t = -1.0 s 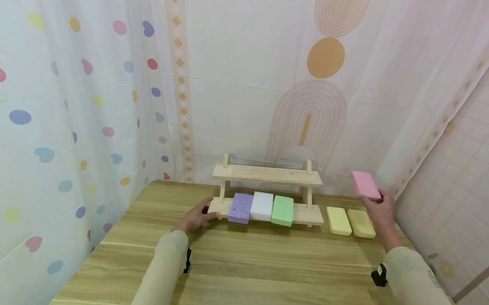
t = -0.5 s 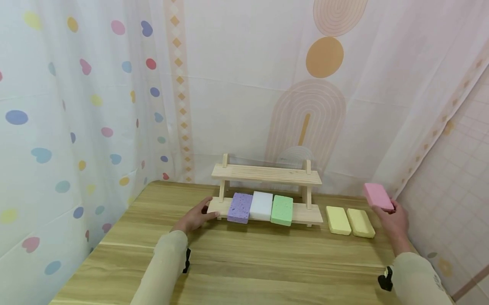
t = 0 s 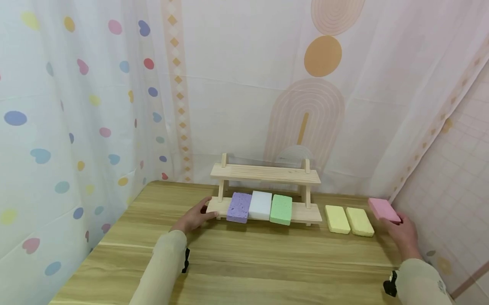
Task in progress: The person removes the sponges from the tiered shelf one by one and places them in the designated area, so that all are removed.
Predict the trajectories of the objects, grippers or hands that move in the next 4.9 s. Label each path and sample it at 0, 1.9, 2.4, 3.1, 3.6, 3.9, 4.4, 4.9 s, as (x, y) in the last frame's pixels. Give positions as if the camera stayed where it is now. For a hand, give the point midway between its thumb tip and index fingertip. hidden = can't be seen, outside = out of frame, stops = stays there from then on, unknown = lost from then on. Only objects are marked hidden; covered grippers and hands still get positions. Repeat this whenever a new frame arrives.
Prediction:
pink sponge: (384, 210) (378, 222) (377, 222) (381, 225) stops
right hand: (375, 215) (375, 220) (367, 209) (340, 200) (323, 198) (310, 198) (287, 203) (272, 210)

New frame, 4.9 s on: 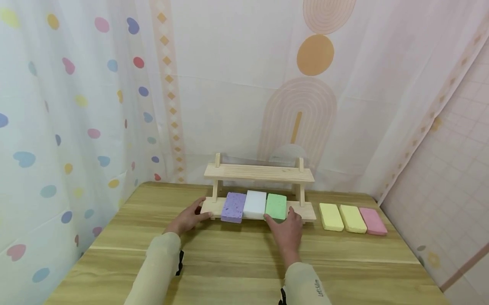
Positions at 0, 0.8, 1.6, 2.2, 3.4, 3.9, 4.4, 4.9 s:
green sponge: (276, 208) (275, 207) (277, 208) (283, 208) (312, 212) (331, 220) (336, 234) (335, 238)
right hand: (266, 210) (264, 212) (266, 213) (273, 211) (304, 216) (323, 226) (326, 238) (326, 242)

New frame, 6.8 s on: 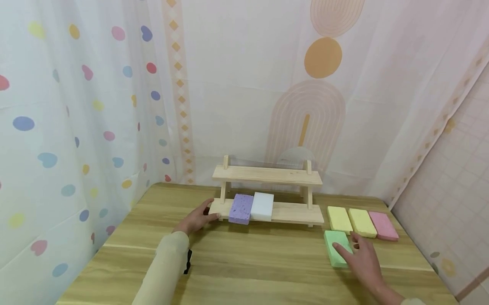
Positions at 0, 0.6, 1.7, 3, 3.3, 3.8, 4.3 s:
right hand: (329, 237) (315, 225) (283, 212) (250, 205) (250, 206) (253, 208) (256, 211)

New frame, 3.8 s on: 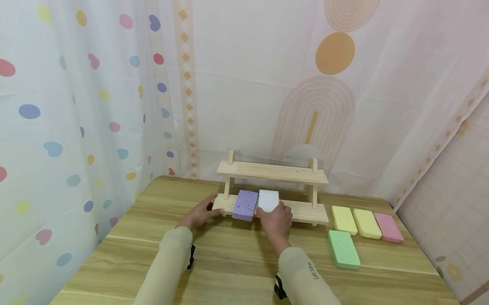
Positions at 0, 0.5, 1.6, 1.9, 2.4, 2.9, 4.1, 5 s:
white sponge: (268, 202) (270, 202) (298, 207) (309, 210) (321, 214) (337, 220) (373, 247) (370, 250)
right hand: (257, 205) (260, 209) (288, 211) (299, 214) (311, 218) (328, 223) (362, 249) (360, 250)

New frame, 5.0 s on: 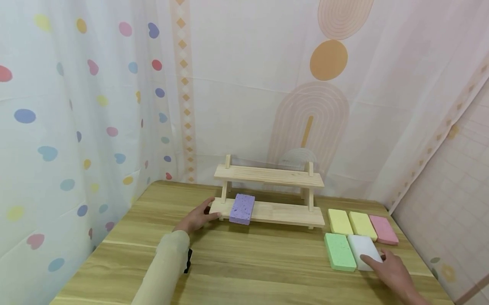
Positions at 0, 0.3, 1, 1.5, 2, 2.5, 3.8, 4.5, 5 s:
purple sponge: (242, 209) (242, 209) (242, 209) (242, 209) (242, 209) (242, 209) (243, 207) (254, 214) (266, 225)
right hand: (357, 252) (358, 246) (333, 227) (301, 216) (267, 211) (241, 210) (232, 214) (243, 221) (257, 230)

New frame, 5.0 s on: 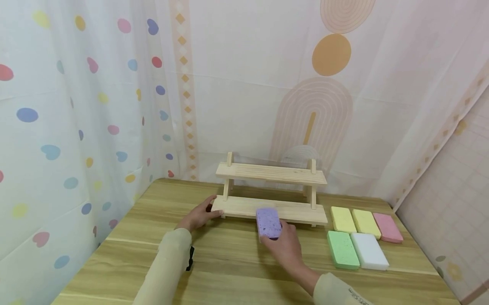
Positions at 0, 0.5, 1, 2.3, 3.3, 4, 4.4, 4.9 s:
purple sponge: (268, 223) (291, 222) (315, 221) (367, 226) (400, 247) (399, 257) stops
right hand: (259, 228) (281, 226) (305, 225) (360, 229) (390, 248) (394, 257) (394, 256) (390, 246)

